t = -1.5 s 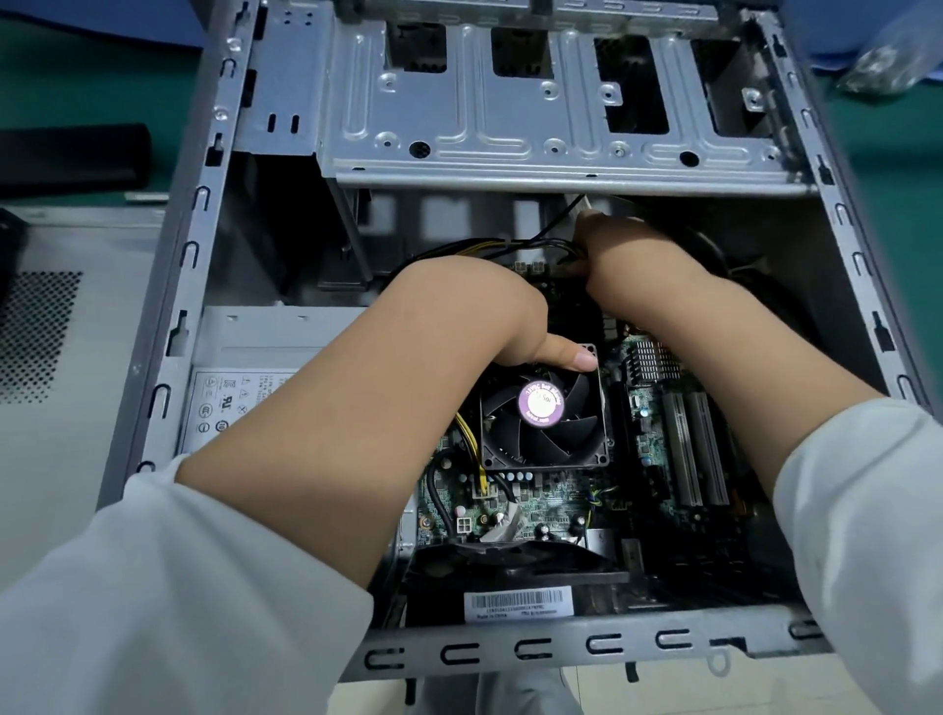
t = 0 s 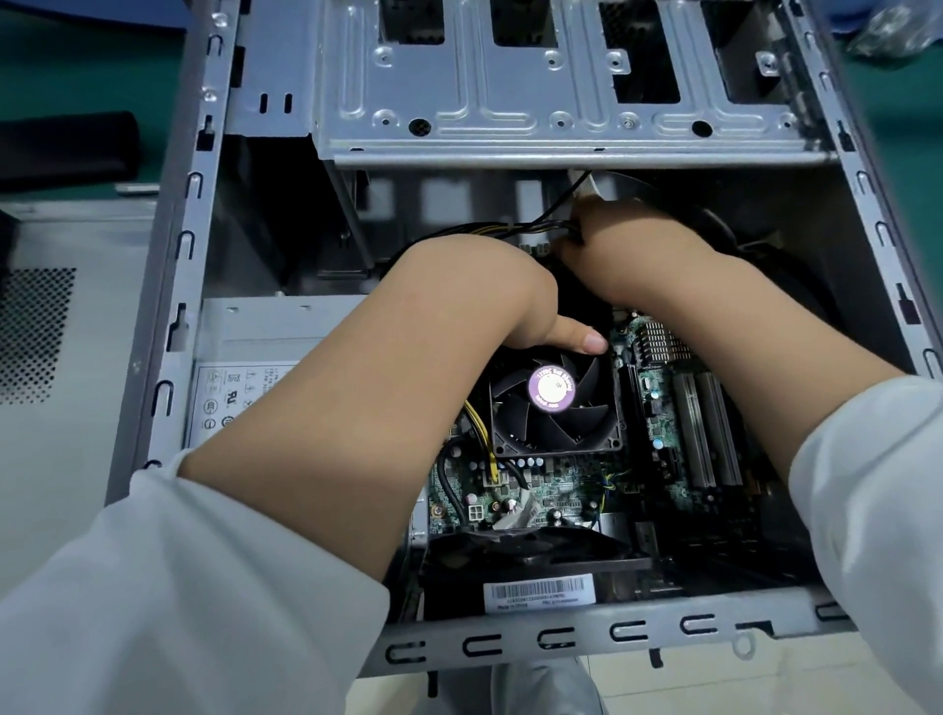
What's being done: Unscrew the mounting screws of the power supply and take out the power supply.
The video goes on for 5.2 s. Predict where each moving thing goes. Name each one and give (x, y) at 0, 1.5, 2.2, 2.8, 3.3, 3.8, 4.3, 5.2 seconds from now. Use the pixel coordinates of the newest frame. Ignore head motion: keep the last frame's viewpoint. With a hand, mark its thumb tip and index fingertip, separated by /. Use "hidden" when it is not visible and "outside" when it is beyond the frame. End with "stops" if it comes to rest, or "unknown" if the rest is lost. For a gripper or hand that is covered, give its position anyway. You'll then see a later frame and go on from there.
right hand: (559, 237)/(571, 224) (558, 231)/(575, 208) (608, 244)/(591, 219) (600, 242)/(589, 211) (602, 248)/(591, 202) (576, 258)/(574, 219) (594, 254)/(574, 214) (556, 234)/(571, 198)

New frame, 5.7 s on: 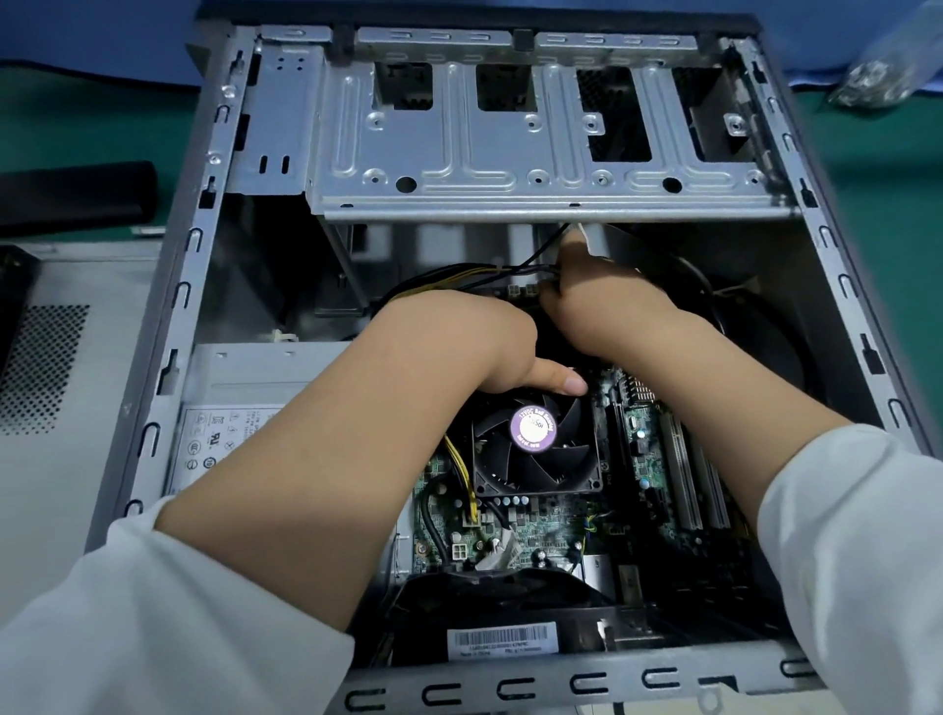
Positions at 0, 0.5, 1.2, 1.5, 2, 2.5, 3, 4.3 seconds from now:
right hand: (551, 280)/(564, 255) (549, 273)/(567, 250) (552, 282)/(566, 249) (547, 275)/(552, 241) (585, 291)/(579, 268) (592, 289)/(577, 254) (572, 289)/(567, 254) (549, 285)/(550, 250)

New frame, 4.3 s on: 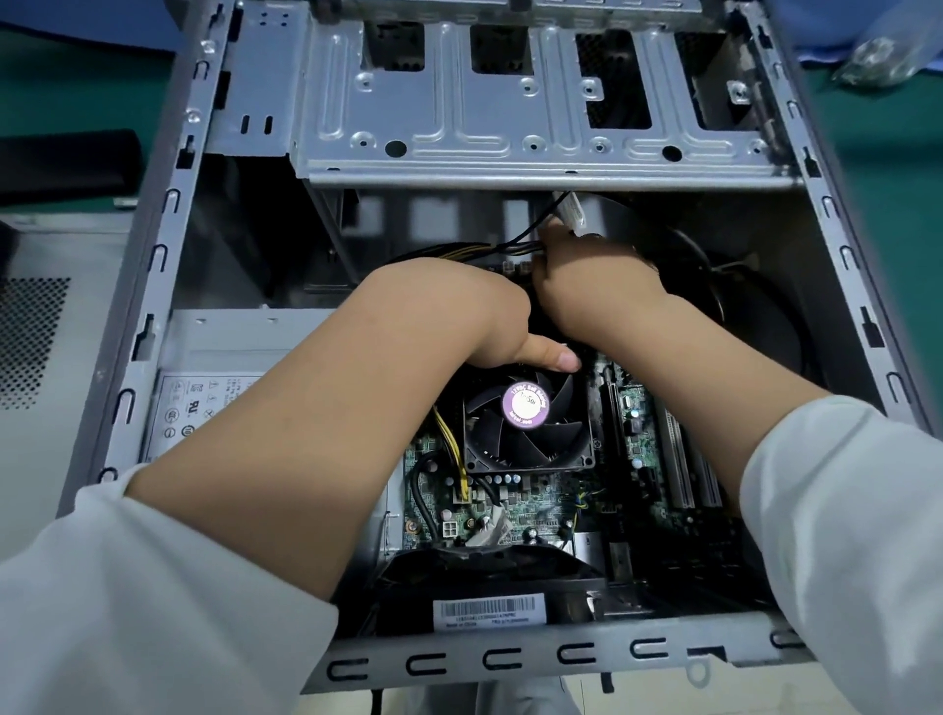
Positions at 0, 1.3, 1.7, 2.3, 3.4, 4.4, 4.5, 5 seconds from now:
right hand: (545, 262)/(546, 227) (549, 257)/(566, 237) (572, 274)/(564, 236) (580, 267)/(557, 235) (551, 248)/(568, 232) (581, 261)/(566, 236) (588, 265)/(571, 244) (589, 269)/(572, 248)

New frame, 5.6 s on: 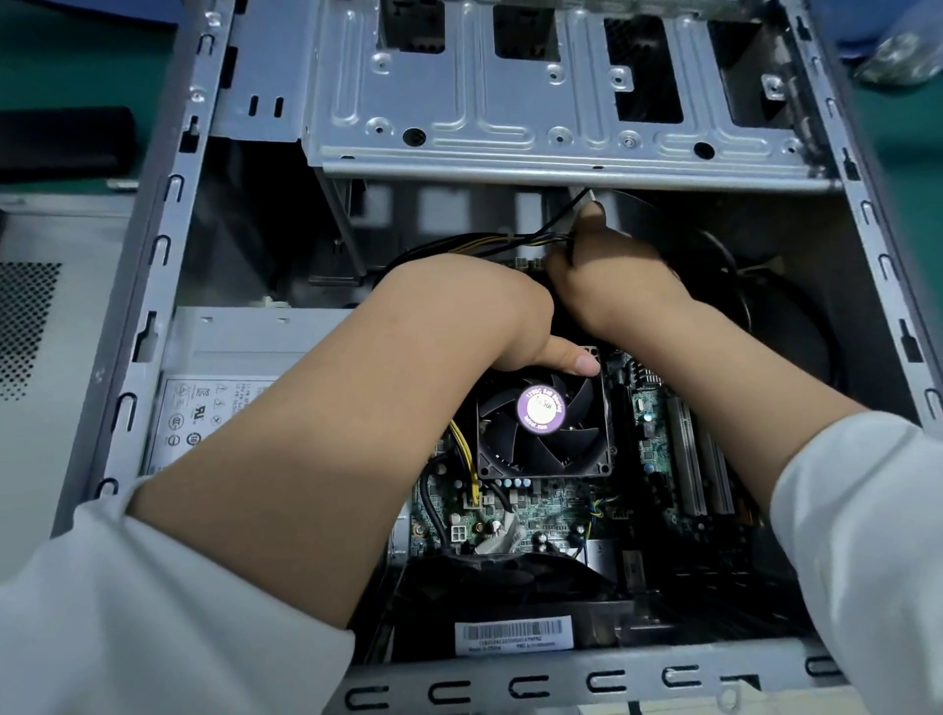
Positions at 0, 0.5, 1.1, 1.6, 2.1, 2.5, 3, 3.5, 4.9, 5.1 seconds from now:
grey metal power supply: (236, 374) (236, 374) (236, 374) (236, 374) (283, 440) (282, 405) (272, 416) (268, 381) (302, 350) (305, 360)
left hand: (590, 357)/(502, 337) (594, 353)/(508, 332) (580, 318)/(497, 302) (354, 430)/(381, 321) (319, 653)/(327, 429) (273, 601)/(324, 418) (329, 582)/(352, 367) (231, 375)/(163, 183) (175, 253)/(164, 222) (179, 265)/(162, 234)
right hand: (552, 244)/(577, 228) (556, 244)/(568, 243) (545, 268)/(550, 249) (519, 427)/(500, 424) (532, 435)/(515, 427) (534, 434)/(517, 449) (540, 425)/(507, 434) (449, 374)/(440, 345) (228, 509)/(159, 193) (219, 522)/(174, 202)

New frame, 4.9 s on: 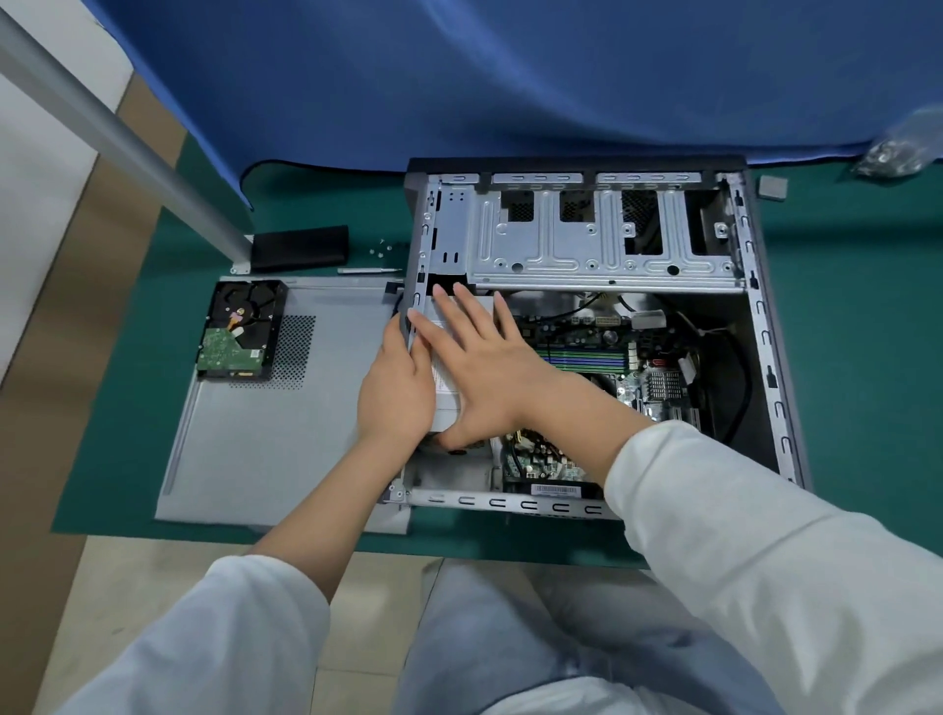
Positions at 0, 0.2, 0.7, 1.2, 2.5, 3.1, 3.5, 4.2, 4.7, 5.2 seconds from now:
grey metal power supply: (460, 372) (460, 376) (459, 370) (461, 373) (505, 378) (531, 371) (540, 358) (532, 330) (562, 295) (595, 282)
left hand: (417, 330)/(402, 311) (418, 334)/(401, 316) (419, 335)/(402, 321) (426, 332)/(402, 318) (443, 340)/(398, 303) (512, 395)/(498, 309) (494, 416)/(515, 284) (525, 381)/(529, 260) (478, 369)/(463, 277) (456, 361)/(439, 355)
right hand: (436, 438)/(416, 307) (432, 443)/(421, 310) (422, 444)/(400, 310) (428, 447)/(415, 315) (467, 379)/(547, 303) (555, 310)/(545, 351) (591, 304)/(558, 362) (499, 390)/(524, 234) (533, 336)/(560, 185) (589, 317)/(604, 164)

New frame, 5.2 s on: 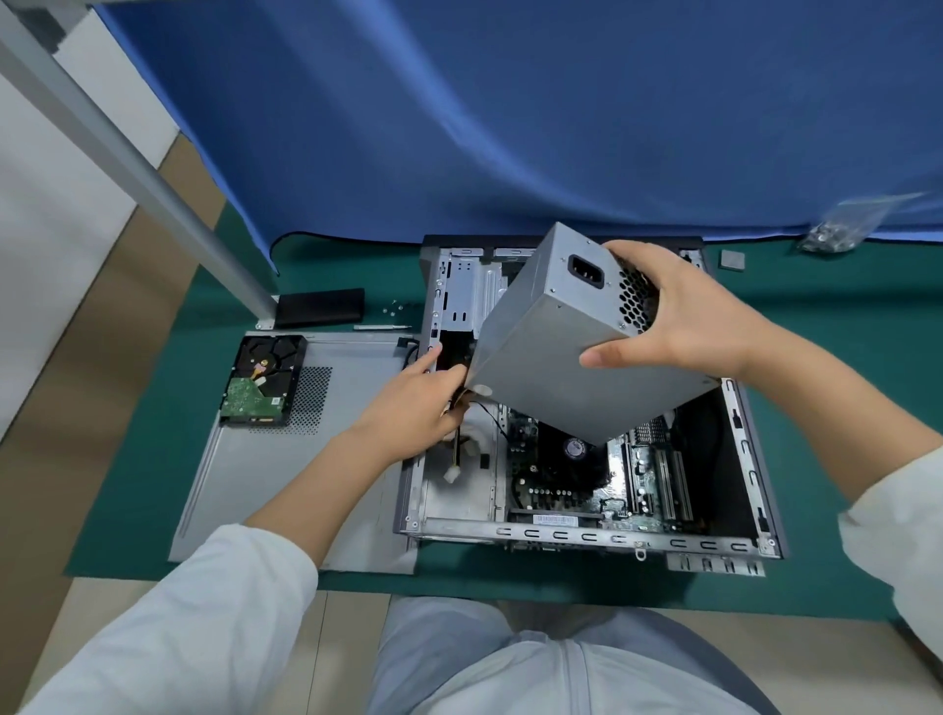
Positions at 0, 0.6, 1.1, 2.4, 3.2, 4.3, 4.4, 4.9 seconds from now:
grey metal power supply: (582, 336) (575, 395) (602, 406) (563, 409) (574, 417) stops
slim silver screwdriver: (382, 326) (382, 326) (382, 326) (382, 326) (384, 323) (426, 290) (452, 285) (583, 312)
left hand: (464, 405)/(450, 399) (450, 438)/(448, 438) (474, 421)/(499, 417) (518, 333)/(525, 358) (367, 333)/(374, 321) (413, 267)/(423, 267) (438, 265)/(448, 266) (546, 302)/(565, 311)
right hand: (578, 363)/(585, 249) (560, 435)/(560, 321) (597, 446)/(586, 329) (543, 460)/(538, 347) (441, 320)/(448, 266) (456, 281)/(432, 244) (471, 274)/(447, 239) (559, 323)/(543, 297)

